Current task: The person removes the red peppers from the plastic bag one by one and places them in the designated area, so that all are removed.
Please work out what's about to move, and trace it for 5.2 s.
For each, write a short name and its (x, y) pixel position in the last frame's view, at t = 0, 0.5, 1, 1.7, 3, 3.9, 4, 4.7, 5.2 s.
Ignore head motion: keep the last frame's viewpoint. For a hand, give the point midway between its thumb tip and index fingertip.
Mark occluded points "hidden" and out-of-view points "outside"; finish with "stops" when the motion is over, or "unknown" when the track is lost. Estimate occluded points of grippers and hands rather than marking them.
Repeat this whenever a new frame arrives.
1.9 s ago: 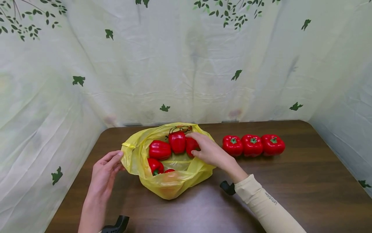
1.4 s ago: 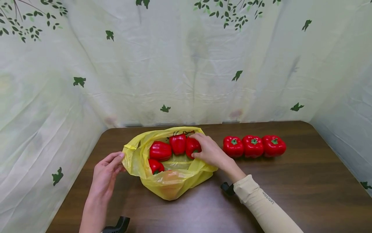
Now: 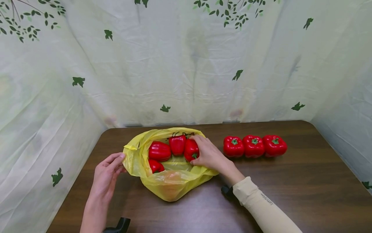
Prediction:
red bell pepper: (191, 150) (193, 150) (195, 151) (198, 150) (223, 143) (260, 136) (267, 135) (299, 131) (306, 137)
right hand: (184, 150) (186, 151) (187, 151) (189, 149) (218, 141) (255, 133) (262, 132) (296, 129) (302, 136)

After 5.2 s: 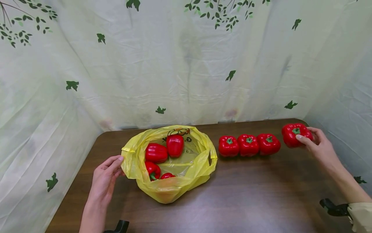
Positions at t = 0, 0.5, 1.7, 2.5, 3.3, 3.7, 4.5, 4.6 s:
red bell pepper: (296, 135) (294, 139) (288, 142) stops
right hand: (294, 133) (292, 135) (288, 139) (292, 133) (260, 137) (235, 144) (181, 161) (175, 164)

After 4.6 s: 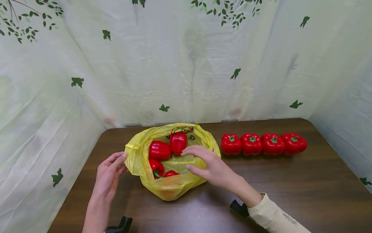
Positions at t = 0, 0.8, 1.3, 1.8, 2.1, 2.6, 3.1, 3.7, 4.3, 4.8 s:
red bell pepper: (171, 177) (171, 177) (172, 178) (171, 178) (172, 179) (175, 174) (179, 168) (181, 169) stops
right hand: (179, 162) (163, 173) (162, 179) (162, 178) (163, 180) (166, 173) (170, 167) (173, 168) stops

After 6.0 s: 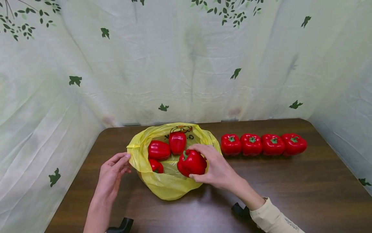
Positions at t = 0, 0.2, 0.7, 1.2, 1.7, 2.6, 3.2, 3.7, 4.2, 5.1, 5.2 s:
red bell pepper: (192, 163) (193, 160) (204, 161) (222, 165) (233, 168) (235, 166) stops
right hand: (184, 163) (188, 159) (199, 161) (215, 166) (227, 168) (231, 166) (233, 165) (226, 161) (204, 155) (178, 144) (177, 143)

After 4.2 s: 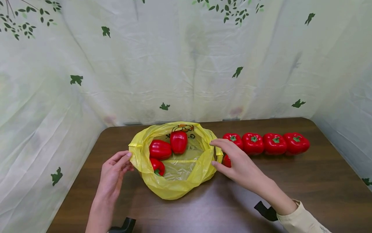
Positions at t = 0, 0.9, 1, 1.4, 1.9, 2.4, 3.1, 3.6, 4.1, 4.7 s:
red bell pepper: (179, 142) (179, 142) (179, 142) (179, 142) (178, 141) (180, 151) (180, 152) (178, 149) (178, 151) (186, 154)
right hand: (205, 154) (179, 143) (178, 142) (174, 141) (170, 140) (170, 146) (173, 148) (174, 146) (176, 151) (185, 154)

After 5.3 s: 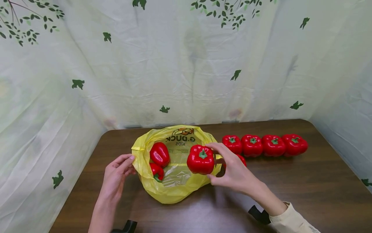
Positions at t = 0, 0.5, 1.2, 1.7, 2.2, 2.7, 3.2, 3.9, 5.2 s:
red bell pepper: (201, 160) (223, 165) (252, 174) (265, 173) (261, 167) (260, 164) stops
right hand: (200, 161) (222, 168) (250, 176) (262, 174) (260, 168) (258, 165) (256, 166) (259, 164) (215, 159)

